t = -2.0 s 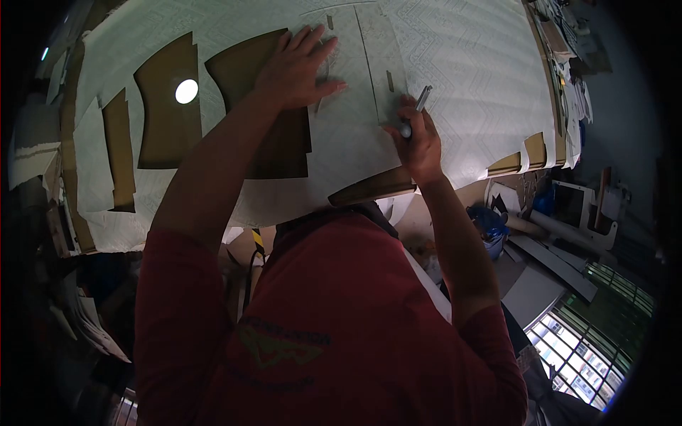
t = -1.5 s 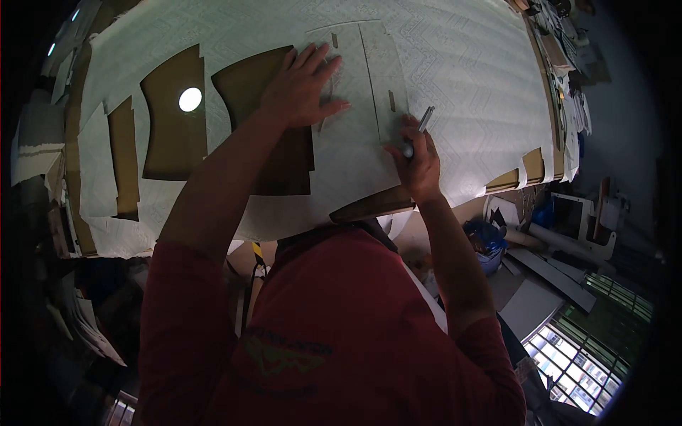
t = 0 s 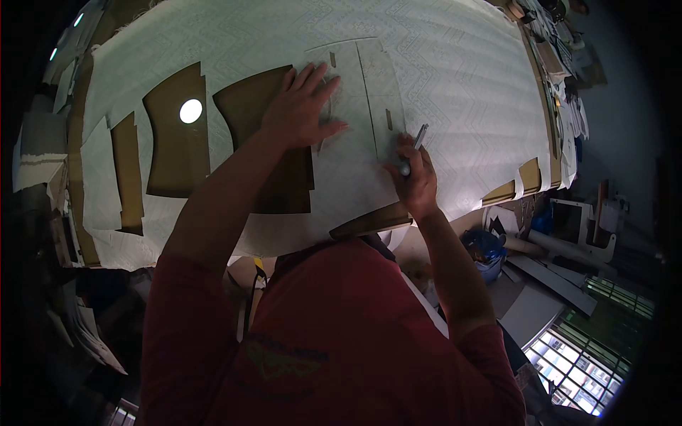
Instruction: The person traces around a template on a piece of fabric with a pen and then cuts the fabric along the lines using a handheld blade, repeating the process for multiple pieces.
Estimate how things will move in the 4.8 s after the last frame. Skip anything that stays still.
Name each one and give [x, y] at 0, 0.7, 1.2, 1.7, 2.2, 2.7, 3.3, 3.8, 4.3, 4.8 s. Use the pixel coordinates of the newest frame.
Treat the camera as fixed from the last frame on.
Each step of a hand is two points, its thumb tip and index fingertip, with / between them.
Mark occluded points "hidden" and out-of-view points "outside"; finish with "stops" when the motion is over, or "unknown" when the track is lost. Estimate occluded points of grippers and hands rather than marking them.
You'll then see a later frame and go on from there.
craft knife with grey handle: [413, 149] [414, 149] [415, 149] [414, 148] [423, 150] [434, 169] [430, 166] [339, 164] [418, 180] [425, 175]
left hand: [342, 125]/[336, 78] [347, 119]/[342, 81] [347, 119]/[341, 82] [357, 126]/[346, 88] [359, 147]/[374, 79] stops
right hand: [386, 167]/[400, 152] [386, 166]/[400, 152] [386, 166]/[400, 151] [386, 167]/[401, 153] [397, 164]/[411, 156] [432, 175]/[432, 165] [427, 172]/[427, 165] [337, 170]/[337, 163] [407, 180]/[412, 174] [420, 172]/[426, 172]

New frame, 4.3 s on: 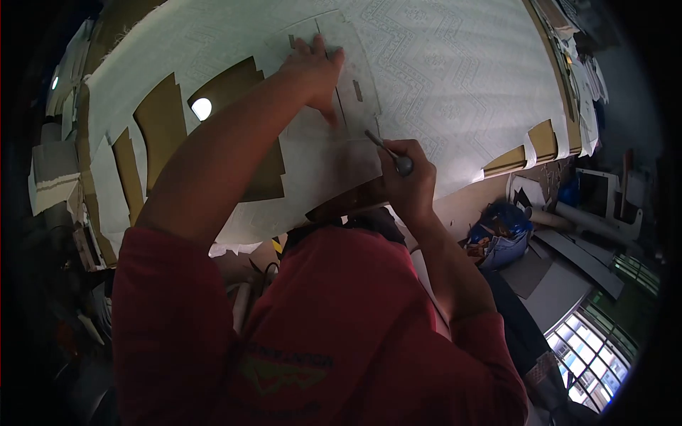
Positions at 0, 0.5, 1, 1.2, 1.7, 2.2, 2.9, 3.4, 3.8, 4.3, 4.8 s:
craft knife with grey handle: [389, 152] [398, 146] [394, 140] [400, 130] [411, 114] [411, 108] [413, 118] [404, 116] [391, 80] [374, 25] [369, 9]
right hand: [375, 154]/[381, 146] [392, 143]/[399, 142] [385, 137]/[394, 136] [397, 128]/[405, 125] [406, 120]/[406, 114] [408, 114]/[407, 108] [408, 119]/[410, 114] [396, 114]/[402, 113] [380, 82]/[390, 77] [368, 26]/[372, 22] [369, 14]/[366, 11]

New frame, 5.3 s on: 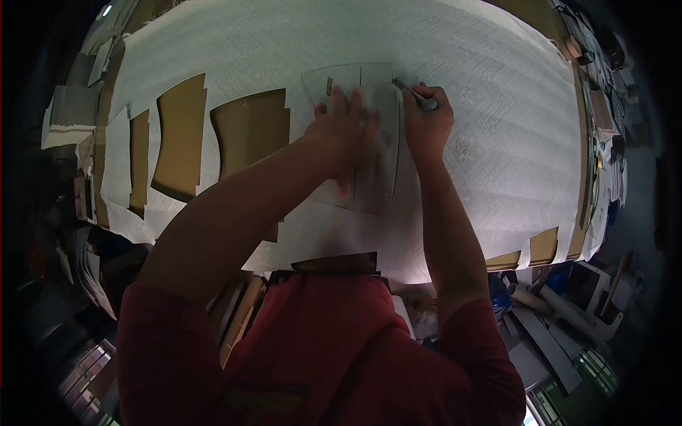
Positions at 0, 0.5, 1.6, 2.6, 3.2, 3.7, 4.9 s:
craft knife with grey handle: [415, 95] [406, 73] [309, 58] [293, 230] [289, 213] [295, 196] [305, 92]
left hand: [338, 187]/[372, 114] [340, 190]/[371, 112] [340, 191]/[371, 114] [338, 183]/[378, 111] [330, 174]/[388, 115] [326, 172]/[384, 116] [338, 117]/[341, 94]
right hand: [403, 91]/[411, 89] [398, 72]/[405, 69] [309, 70]/[305, 64] [288, 228]/[295, 223] [284, 209]/[292, 207] [292, 179]/[300, 183] [294, 84]/[300, 74]

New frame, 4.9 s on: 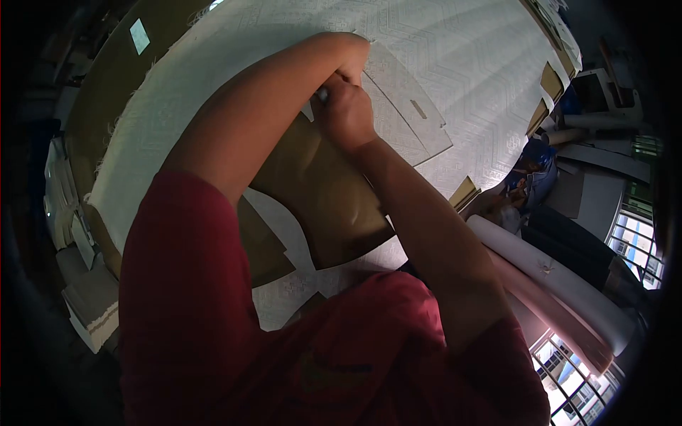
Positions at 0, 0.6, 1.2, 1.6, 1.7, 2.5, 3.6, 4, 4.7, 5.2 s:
craft knife with grey handle: [323, 94] [438, 241] [510, 182] [528, 106] [517, 91] [515, 93] [518, 93] [512, 89] [514, 96] [515, 97]
translucent plastic template with slots: [384, 108] [384, 108] [384, 108] [449, 82] [443, 81] [453, 79] [451, 82] [429, 86] [442, 85] [442, 84]
cut white fabric panel: hidden hidden hidden hidden hidden [396, 105] [182, 281] stops
left hand: [357, 98]/[343, 79] [353, 102]/[337, 81] [444, 125]/[430, 85] [451, 115]/[430, 90] [417, 135]/[391, 119] [372, 130]/[346, 144] [447, 113]/[430, 84] [463, 105]/[451, 73] [462, 109]/[444, 72] [464, 111]/[444, 72]
right hand: [307, 94]/[307, 81] [431, 251]/[432, 244] [497, 198]/[502, 189] [520, 123]/[526, 107] [511, 113]/[517, 97] [505, 111]/[507, 97] [505, 108]/[511, 93] [509, 124]/[511, 96] [504, 133]/[507, 105] [505, 130]/[510, 103]

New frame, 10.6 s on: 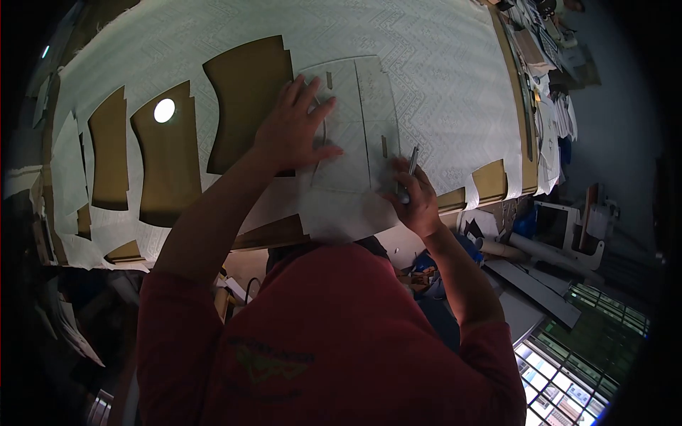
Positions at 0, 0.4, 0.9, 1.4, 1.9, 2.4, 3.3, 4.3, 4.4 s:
craft knife with grey handle: [410, 174] [409, 173] [410, 173] [410, 172] [423, 183] [428, 204] [419, 196] [419, 211] [419, 209]
right hand: [386, 193]/[397, 176] [384, 196]/[395, 176] [384, 197]/[397, 178] [384, 196]/[398, 179] [402, 199]/[411, 189] [425, 206]/[425, 199] [414, 204]/[415, 197] [415, 208]/[420, 204] [414, 205]/[420, 202]

